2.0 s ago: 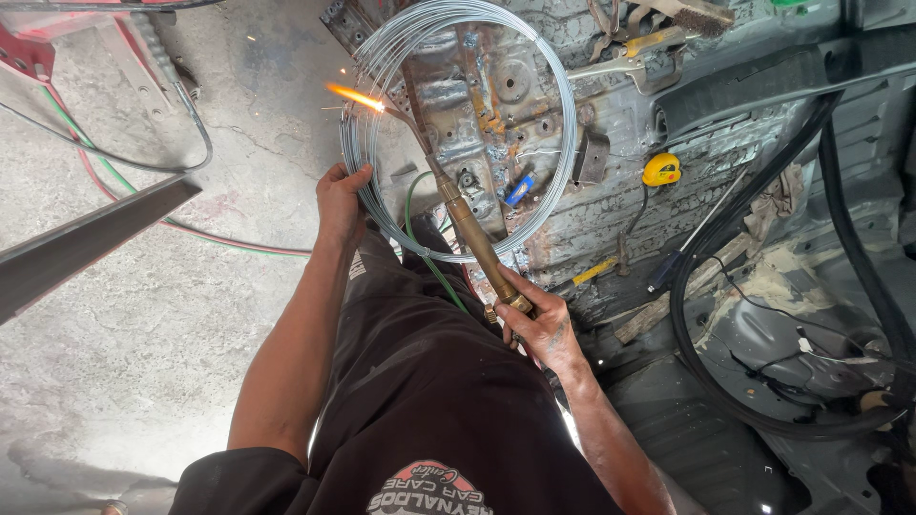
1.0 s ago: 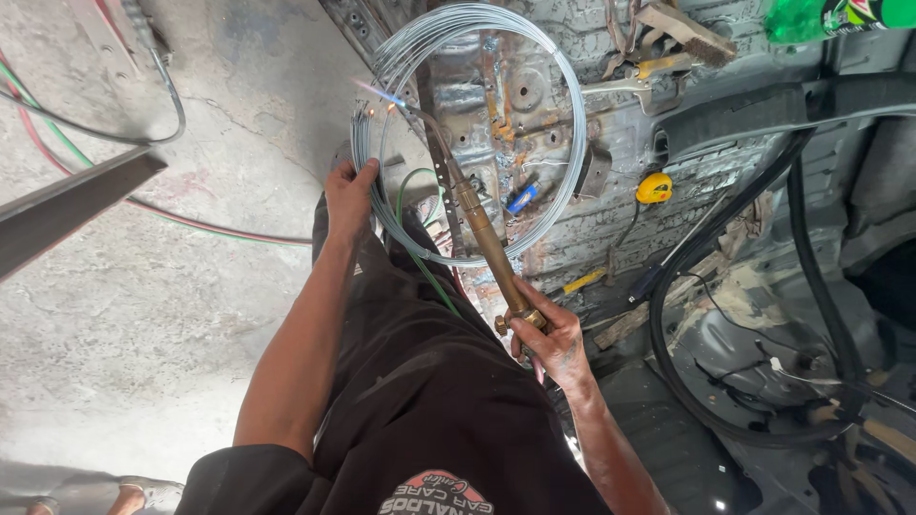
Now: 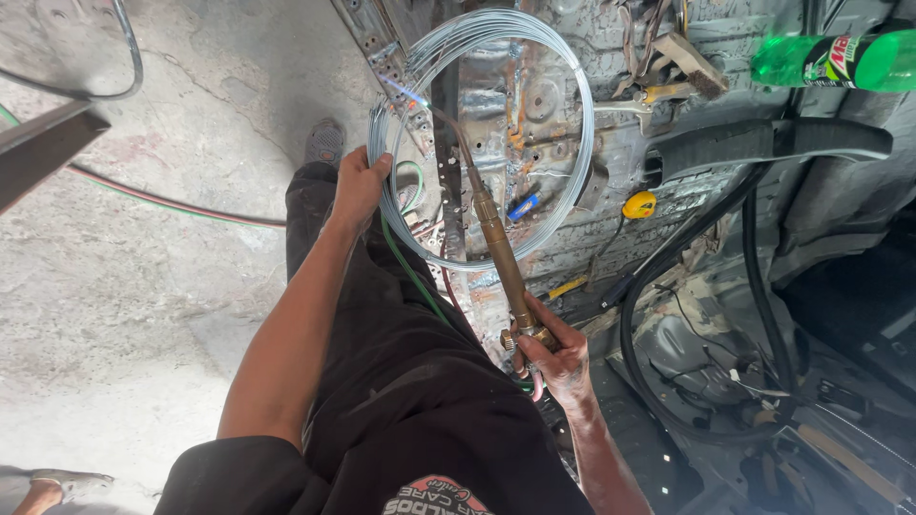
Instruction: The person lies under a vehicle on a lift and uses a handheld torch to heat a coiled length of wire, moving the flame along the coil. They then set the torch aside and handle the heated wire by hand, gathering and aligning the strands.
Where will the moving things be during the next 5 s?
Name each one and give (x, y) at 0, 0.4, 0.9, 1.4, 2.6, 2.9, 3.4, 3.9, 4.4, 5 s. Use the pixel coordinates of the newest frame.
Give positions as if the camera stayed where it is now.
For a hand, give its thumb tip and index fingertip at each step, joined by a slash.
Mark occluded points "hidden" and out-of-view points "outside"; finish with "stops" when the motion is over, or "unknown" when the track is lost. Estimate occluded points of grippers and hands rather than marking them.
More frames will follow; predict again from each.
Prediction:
coil of silver wire: (481, 140) (484, 141) (476, 142) (454, 139) (422, 125) (421, 124) (398, 107) (390, 99) (362, 76) (372, 88)
brass gas torch: (494, 236) (488, 234) (461, 242) (425, 245) (416, 247) (422, 240) (496, 251) (494, 270) (498, 273) (464, 281)
left hand: (392, 148)/(400, 150) (400, 149)/(400, 157) (382, 150)/(382, 155) (349, 144)/(344, 157) (311, 160)/(297, 165) (300, 143)/(285, 150) outside outside outside outside
right hand: (522, 342)/(528, 297) (513, 334)/(519, 291) (489, 342)/(493, 299) (446, 347)/(453, 301) (426, 349)/(441, 303) (425, 346)/(443, 303) (466, 350)/(494, 315) (465, 373)/(491, 336) (462, 371)/(492, 336) (449, 389)/(492, 353)

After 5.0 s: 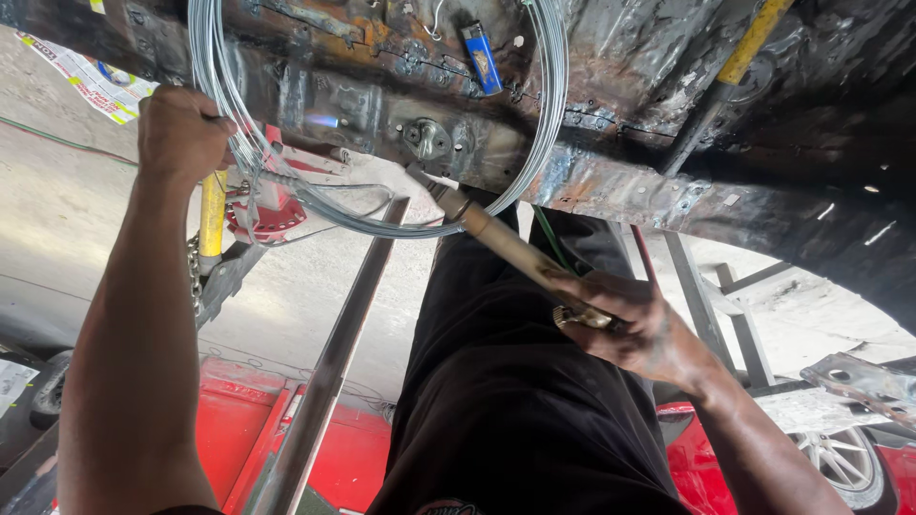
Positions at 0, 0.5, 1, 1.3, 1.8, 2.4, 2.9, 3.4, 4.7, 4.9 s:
coil of silver wire: (378, 74) (390, 79) (398, 84) (401, 84) (404, 83) (403, 85) (404, 85) (405, 85) (417, 54) (423, 41)
brass gas torch: (487, 229) (422, 239) (420, 233) (422, 232) (422, 231) (423, 228) (423, 228) (423, 228) (456, 208) (464, 201)
left hand: (233, 118)/(224, 116) (248, 120)/(236, 128) (252, 124)/(232, 124) (254, 122)/(231, 117) (257, 120)/(233, 114) (255, 121)/(232, 117) (253, 121)/(234, 116) (260, 126)/(229, 114) (371, 194)/(375, 196) (382, 184)/(393, 188)
right hand: (569, 342)/(580, 288) (501, 316)/(489, 313) (498, 306)/(481, 296) (498, 305)/(475, 272) (501, 307)/(483, 295) (502, 307)/(500, 300) (502, 305)/(501, 298) (504, 304)/(492, 294) (552, 300)/(528, 247) (575, 304)/(550, 246)

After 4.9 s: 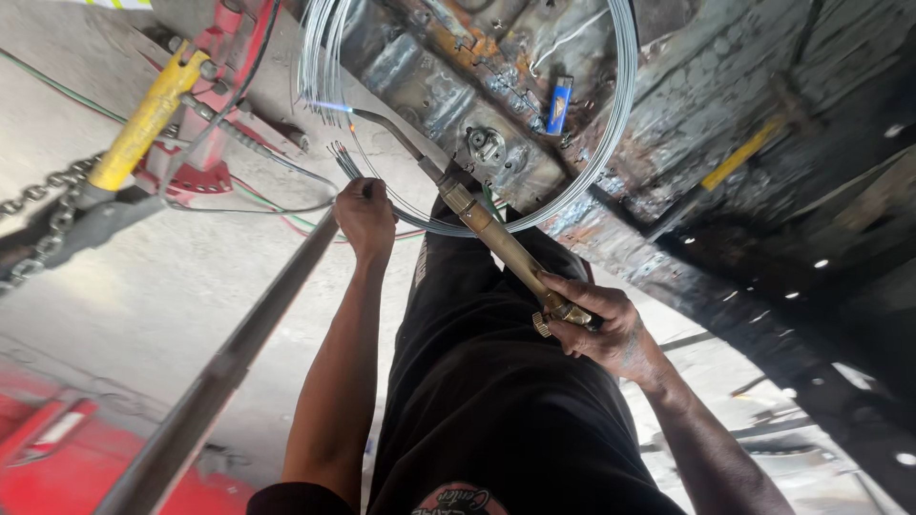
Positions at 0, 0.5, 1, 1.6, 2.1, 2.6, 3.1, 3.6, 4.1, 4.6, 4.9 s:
coil of silver wire: (467, 79) (479, 62) (479, 64) (479, 65) (478, 64) (480, 63) (479, 62) (477, 63) (479, 65) (472, 55) (472, 55)
brass gas torch: (478, 219) (493, 211) (493, 202) (475, 203) (475, 202) (479, 203) (479, 203) (477, 200) (480, 200) (730, 156) (756, 227)
left hand: (378, 181)/(385, 189) (404, 171)/(401, 172) (410, 172)/(408, 174) (408, 171)/(410, 173) (409, 169)/(408, 171) (410, 168)/(410, 170) (409, 168)/(411, 170) (410, 169)/(413, 170) (410, 173)/(410, 172) (552, 239)/(551, 233) (653, 317)/(642, 315)
right hand: (549, 332)/(543, 277) (575, 317)/(565, 268) (566, 291)/(557, 242) (537, 276)/(531, 228) (537, 277)/(533, 227) (546, 281)/(537, 233) (546, 278)/(538, 231) (547, 278)/(538, 229) (551, 281)/(543, 234) (685, 293)/(722, 228) (671, 340)/(713, 289)

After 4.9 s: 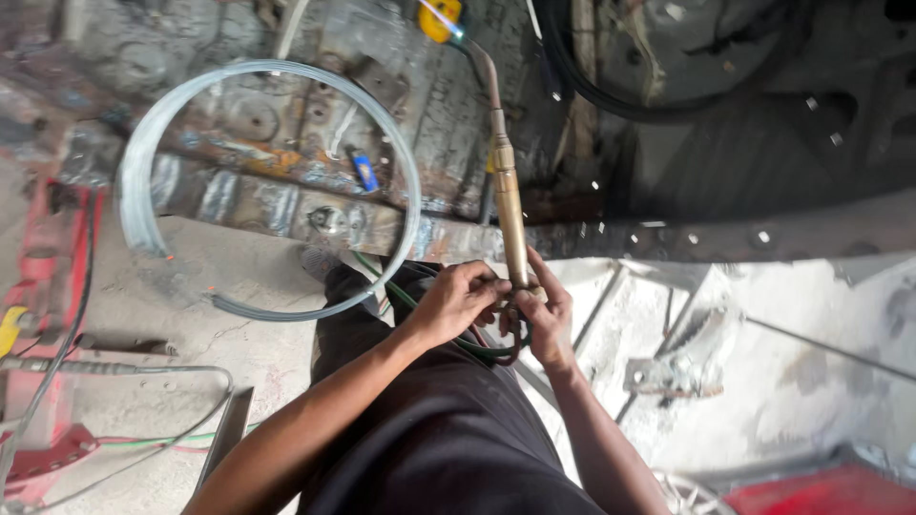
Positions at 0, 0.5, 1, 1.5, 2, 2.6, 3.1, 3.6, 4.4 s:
coil of silver wire: (272, 190) (272, 190) (263, 199) (272, 186) (277, 281) (333, 354) (319, 351) (365, 356) (382, 371)
brass gas torch: (507, 193) (503, 180) (506, 154) (513, 145) (533, 157) stops
left hand: (504, 289)/(499, 295) (487, 268)/(476, 256) (405, 165)/(367, 148) (403, 208)/(391, 201) (397, 334)/(396, 324) (361, 399)/(366, 380) (337, 436)/(343, 439) (382, 421)/(377, 432) (406, 426)/(409, 433)
right hand: (523, 295)/(527, 250) (512, 254)/(518, 223) (502, 205)/(506, 184) (497, 196)/(504, 169) (304, 318)/(289, 269) (418, 440)/(409, 409) (371, 417)/(362, 397) (376, 407)/(386, 391) (430, 324)/(421, 310)

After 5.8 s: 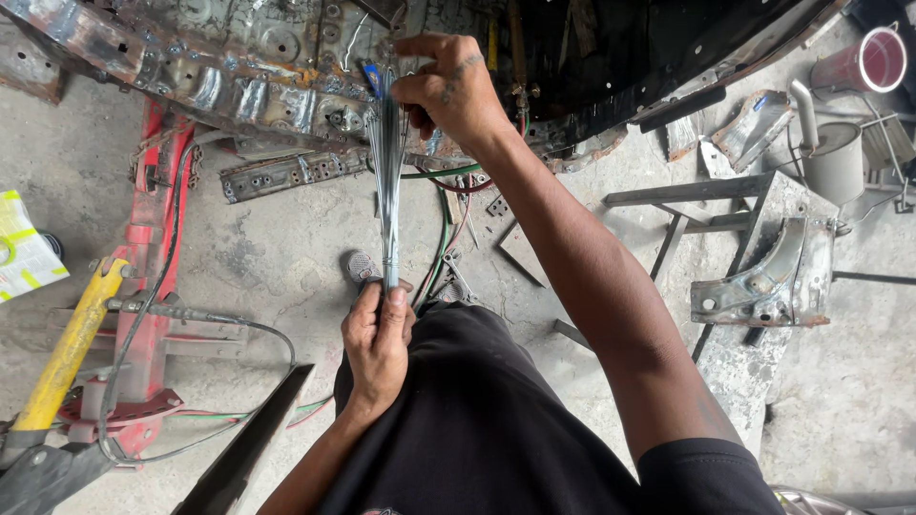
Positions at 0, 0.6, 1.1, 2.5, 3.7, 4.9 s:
coil of silver wire: (389, 207) (395, 221) (393, 198) (420, 227) (416, 224) (438, 234)
left hand: (400, 291)/(411, 301) (375, 304)/(392, 310) (382, 302)/(395, 320) (391, 249)/(385, 261) (398, 239)/(391, 228) (414, 245)/(407, 229)
right hand: (399, 88)/(394, 58) (410, 158)/(399, 136) (386, 258)/(395, 229) (414, 314)/(408, 272) (435, 315)/(422, 272) (452, 297)/(446, 268)

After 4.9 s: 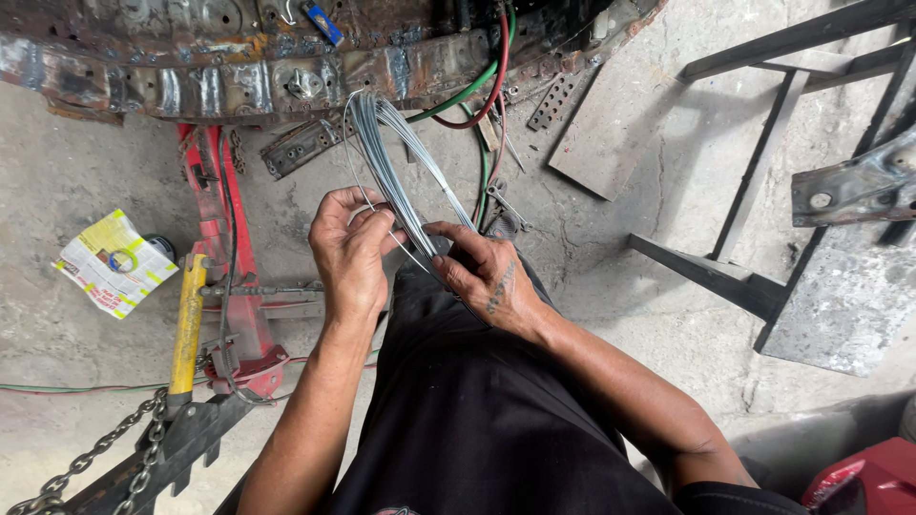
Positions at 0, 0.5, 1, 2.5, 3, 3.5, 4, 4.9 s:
coil of silver wire: (409, 193) (440, 202) (453, 203) (431, 212) (434, 212) (433, 214) (423, 215) (424, 199)
left hand: (387, 212)/(375, 195) (438, 222)/(429, 215) (473, 221)/(462, 217) (428, 208)/(419, 200) (432, 214)/(428, 208) (432, 201)/(423, 202) (406, 191)/(389, 176) (413, 213)/(403, 163)
right hand: (438, 262)/(429, 229) (452, 220)/(452, 193) (466, 185)/(472, 176) (444, 167)/(428, 144) (473, 190)/(459, 175) (449, 197)/(439, 173) (437, 192)/(424, 165) (437, 189)/(432, 164)

